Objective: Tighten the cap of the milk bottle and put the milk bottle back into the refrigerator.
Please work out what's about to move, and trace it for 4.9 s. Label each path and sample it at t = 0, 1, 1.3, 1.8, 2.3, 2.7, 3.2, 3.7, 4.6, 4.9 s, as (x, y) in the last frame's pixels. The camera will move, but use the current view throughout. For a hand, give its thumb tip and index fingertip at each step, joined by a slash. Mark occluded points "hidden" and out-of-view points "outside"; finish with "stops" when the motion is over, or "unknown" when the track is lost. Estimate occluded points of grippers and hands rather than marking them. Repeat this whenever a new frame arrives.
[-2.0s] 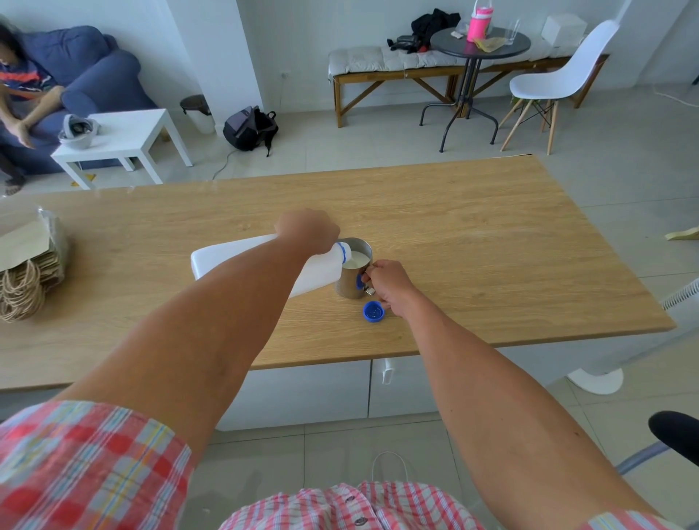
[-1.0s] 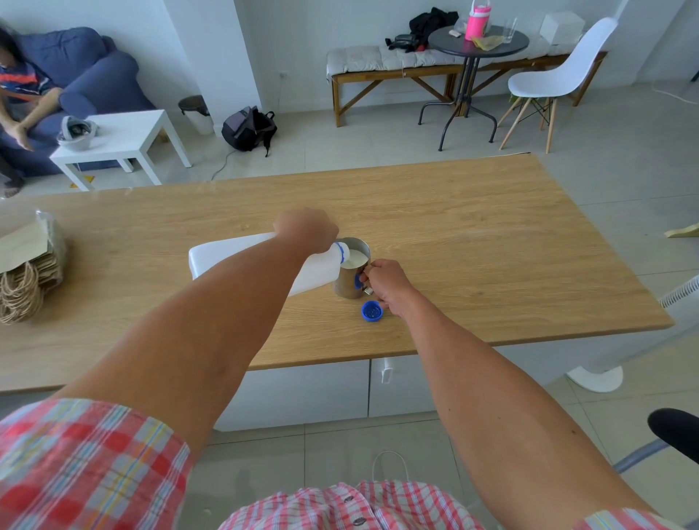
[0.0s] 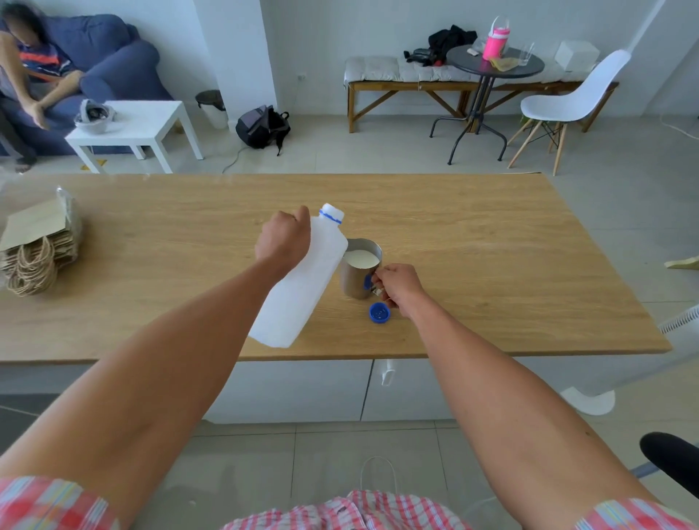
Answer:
white plastic milk bottle: (300, 280) (296, 274) (294, 275) (295, 276) (297, 275) (297, 273) (295, 275) (293, 275) (131, 377) outside
blue bottle cap: (379, 313) (356, 294) (320, 219) (284, 222) (282, 223) (274, 218) (279, 218) (287, 221) (59, 320) outside
left hand: (296, 212)/(293, 238) (257, 248)/(271, 278) (257, 249)/(267, 278) (261, 253)/(261, 272) (257, 253)/(270, 273) (252, 254)/(268, 275) (256, 259)/(265, 277) (259, 252)/(264, 273) (31, 379)/(70, 414) outside
right hand: (382, 273)/(374, 281) (347, 303)/(355, 297) (320, 239)/(323, 218) (302, 232)/(273, 215) (294, 238)/(281, 225) (263, 223)/(284, 212) (256, 221)/(301, 225) (326, 281)/(318, 295) (183, 351)/(170, 379) outside

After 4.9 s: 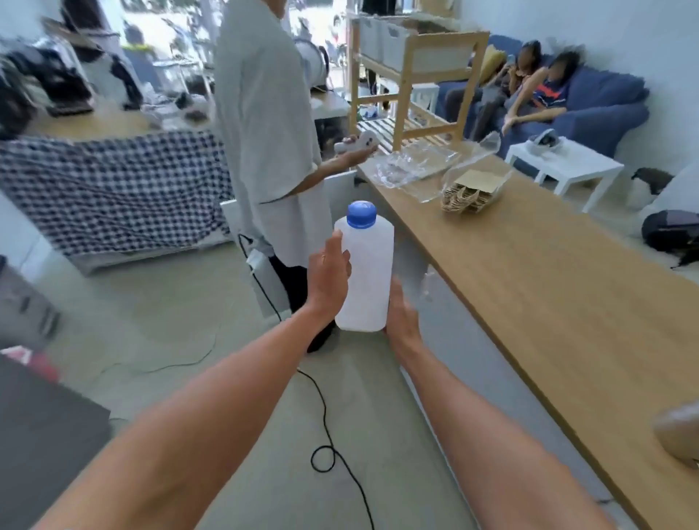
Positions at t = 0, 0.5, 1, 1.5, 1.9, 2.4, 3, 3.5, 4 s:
white plastic milk bottle: (364, 271) (51, 317) outside outside outside outside outside outside outside
blue bottle cap: (362, 212) (2, 250) outside outside outside outside outside outside outside
left hand: (339, 235)/(337, 261) outside outside outside outside outside outside outside outside
right hand: (392, 278)/(369, 296) (113, 305)/(102, 334) outside outside outside outside outside outside outside

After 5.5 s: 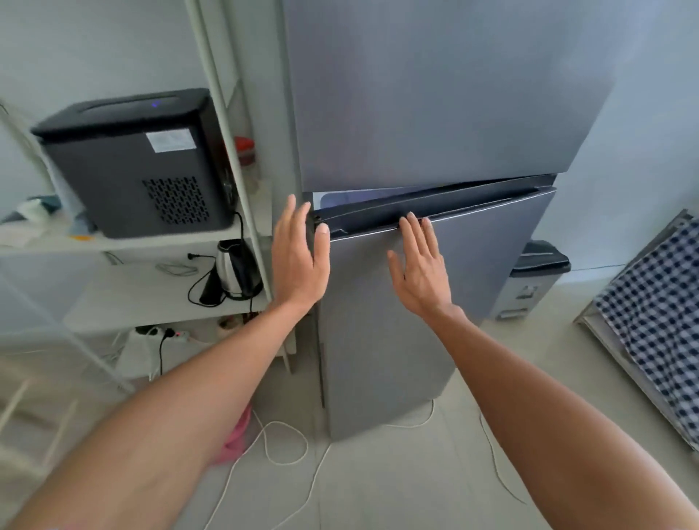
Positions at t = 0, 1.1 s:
grey lower refrigerator door: (415, 311) (412, 296)
left hand: (319, 225)/(305, 204) (345, 234)/(325, 205)
right hand: (394, 251)/(408, 221) (393, 253)/(391, 203)

